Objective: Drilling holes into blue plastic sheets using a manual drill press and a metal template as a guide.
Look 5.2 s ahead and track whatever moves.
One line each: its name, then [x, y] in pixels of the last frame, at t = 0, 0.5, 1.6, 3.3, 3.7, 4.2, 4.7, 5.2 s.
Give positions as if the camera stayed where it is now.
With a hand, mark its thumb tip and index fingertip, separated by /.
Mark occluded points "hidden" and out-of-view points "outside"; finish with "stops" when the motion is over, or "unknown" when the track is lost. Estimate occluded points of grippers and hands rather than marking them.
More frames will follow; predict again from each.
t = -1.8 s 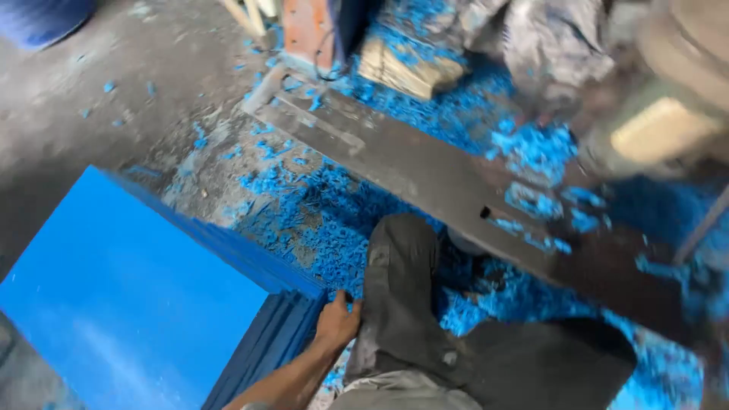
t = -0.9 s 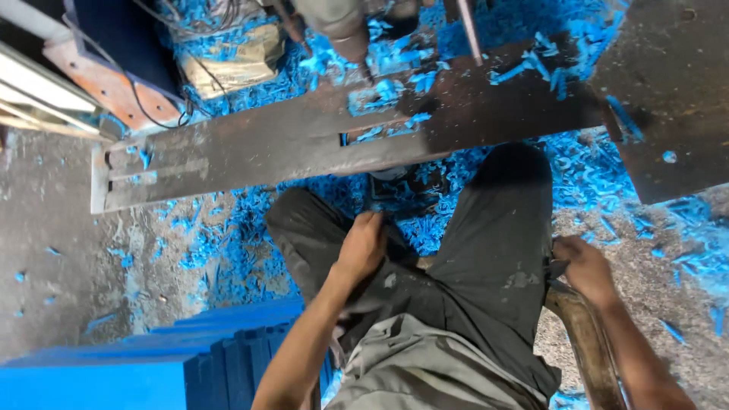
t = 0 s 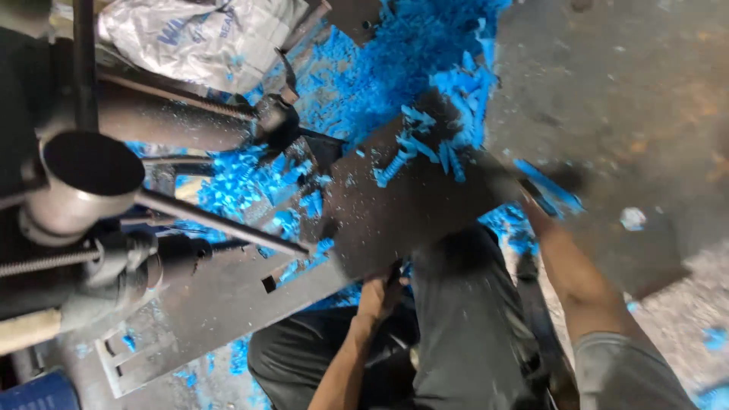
hammer with wooden handle: hidden hidden hidden hidden [496, 307] [460, 293] [455, 293] [446, 299]
ribbed steel rebar chisel: hidden hidden [713, 366] [326, 376] [304, 268] [297, 251] [294, 273] [293, 271]
left hand: [403, 286]/[394, 265] [363, 267]/[359, 253] [357, 251]/[356, 240] [386, 382]/[366, 365] [368, 270]/[360, 258] [365, 260]/[353, 256] [347, 270]/[340, 264] [351, 279]/[343, 271]
right hand: [489, 161]/[494, 163] [527, 166]/[530, 155] [701, 404]/outside [705, 388]/[698, 348] [489, 307]/[487, 277] [444, 298]/[440, 279] [437, 289]/[434, 267] [431, 275]/[426, 255]

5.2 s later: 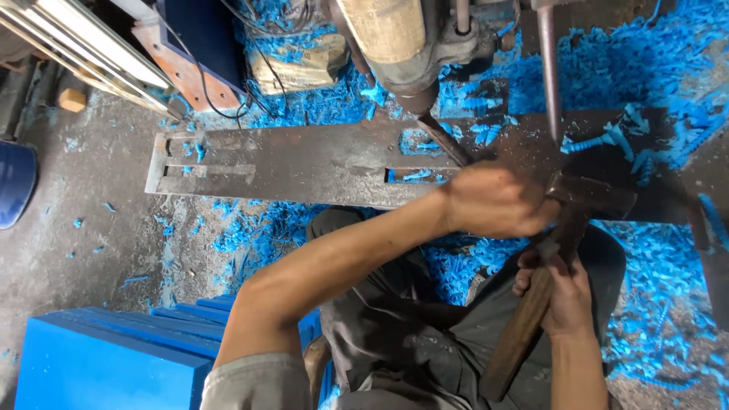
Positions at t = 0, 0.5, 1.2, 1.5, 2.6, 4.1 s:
hammer with wooden handle: [544, 279] [583, 306] [567, 306] [607, 375] [633, 354] hidden
ribbed steel rebar chisel: [481, 177] [496, 166] [502, 165] [502, 160] [498, 163] [506, 159]
left hand: [533, 208]/[532, 199] [529, 177]/[534, 166] [531, 170]/[526, 164] [538, 158]/[529, 157] [526, 175]/[524, 168] [540, 167]/[539, 158]
right hand: [550, 254]/[545, 239] [571, 292]/[563, 281] [583, 304]/[567, 281] [683, 335]/[652, 339] [671, 322]/[650, 318] unknown

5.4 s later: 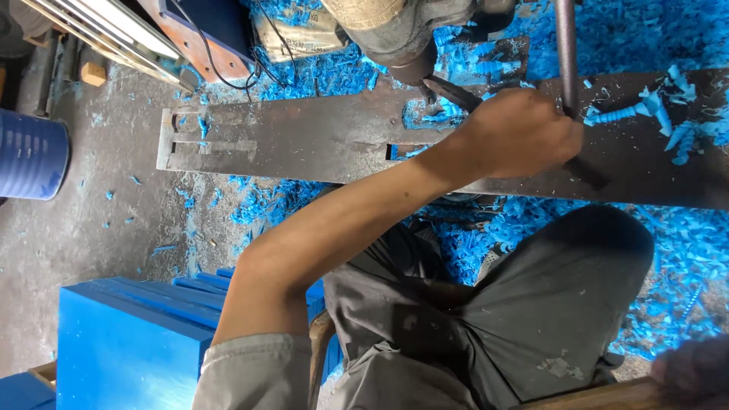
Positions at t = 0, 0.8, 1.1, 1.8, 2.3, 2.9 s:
hammer with wooden handle: [615, 396] [618, 377] [628, 396] [610, 375] [589, 352] [518, 306]
ribbed steel rebar chisel: [513, 131] [511, 133] [509, 127] [511, 145] [505, 147] [369, 188]
left hand: [553, 140]/[539, 134] [568, 133]/[563, 133] [550, 130]/[547, 124] [549, 165]/[536, 165] [552, 145]/[551, 140] [397, 225]/[390, 206]
right hand: outside [703, 329]/[666, 339] [705, 366]/[678, 367] [674, 283]/[663, 280] [630, 295]/[607, 287] [505, 298]/[513, 278]

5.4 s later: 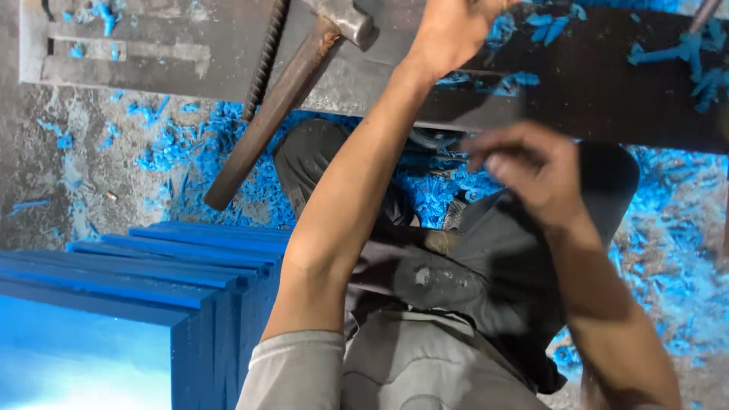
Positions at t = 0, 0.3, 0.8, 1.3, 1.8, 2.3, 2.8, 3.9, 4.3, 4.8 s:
round metal can: [433, 139] [433, 139] [433, 139] [433, 139] [433, 139] [438, 144] [442, 169] [430, 171] stops
steel drill bit: hidden hidden hidden outside [415, 34] [414, 223] [429, 221] hidden hidden hidden
right hand: [488, 162]/[481, 133] [464, 165]/[460, 154] outside [495, 26]/outside [461, 200]/[451, 188] [472, 130]/[480, 116] [472, 156]/[478, 136] [457, 159]/[461, 136] [459, 158]/[462, 135] [460, 157]/[464, 130]

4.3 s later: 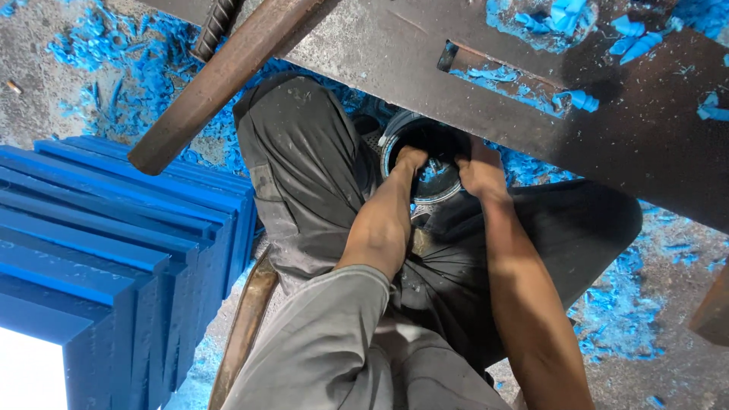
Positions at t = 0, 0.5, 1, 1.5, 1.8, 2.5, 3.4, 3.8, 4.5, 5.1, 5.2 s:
left hand: [420, 159]/[416, 160] [411, 143]/[408, 147] [427, 156]/[425, 163] [418, 162]/[417, 169] [421, 159]/[422, 157] [417, 154]/[416, 153] [424, 166]/[422, 167] [421, 155]/[421, 159] [432, 160]/[425, 159] [431, 155]/[426, 156] [441, 147]/[436, 146]
right hand: [459, 160]/[470, 134] [461, 159]/[474, 129] [464, 160]/[476, 135] [468, 157]/[480, 134] [464, 162]/[477, 134] [465, 160]/[478, 130] [463, 162]/[475, 135] [461, 159]/[475, 135] [464, 161]/[472, 142] [473, 150]/[476, 129] [477, 148]/[480, 127]

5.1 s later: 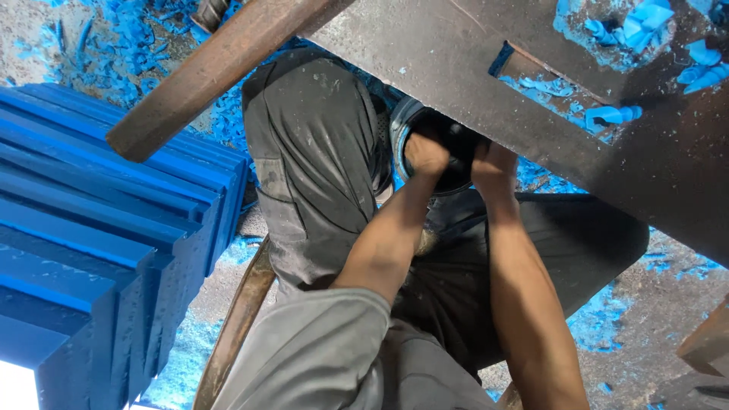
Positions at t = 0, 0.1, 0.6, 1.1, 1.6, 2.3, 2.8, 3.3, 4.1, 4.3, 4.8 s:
round metal can: [437, 146] [437, 144] [449, 85] [448, 97] [439, 112] [439, 112] hidden hidden hidden hidden hidden
steel drill bit with shiny shank: hidden hidden [465, 173] [443, 236] [452, 235] outside outside hidden hidden hidden hidden
left hand: [434, 143]/[429, 143] [447, 137]/[441, 135] [472, 167]/[466, 153] [452, 244]/[451, 222] [416, 245]/[399, 246] outside/[713, 107] outside outside outside outside outside
right hand: [483, 145]/[488, 124] [485, 143]/[492, 121] [450, 123]/[454, 101] [442, 129]/[447, 109] [491, 132]/[504, 114] unknown

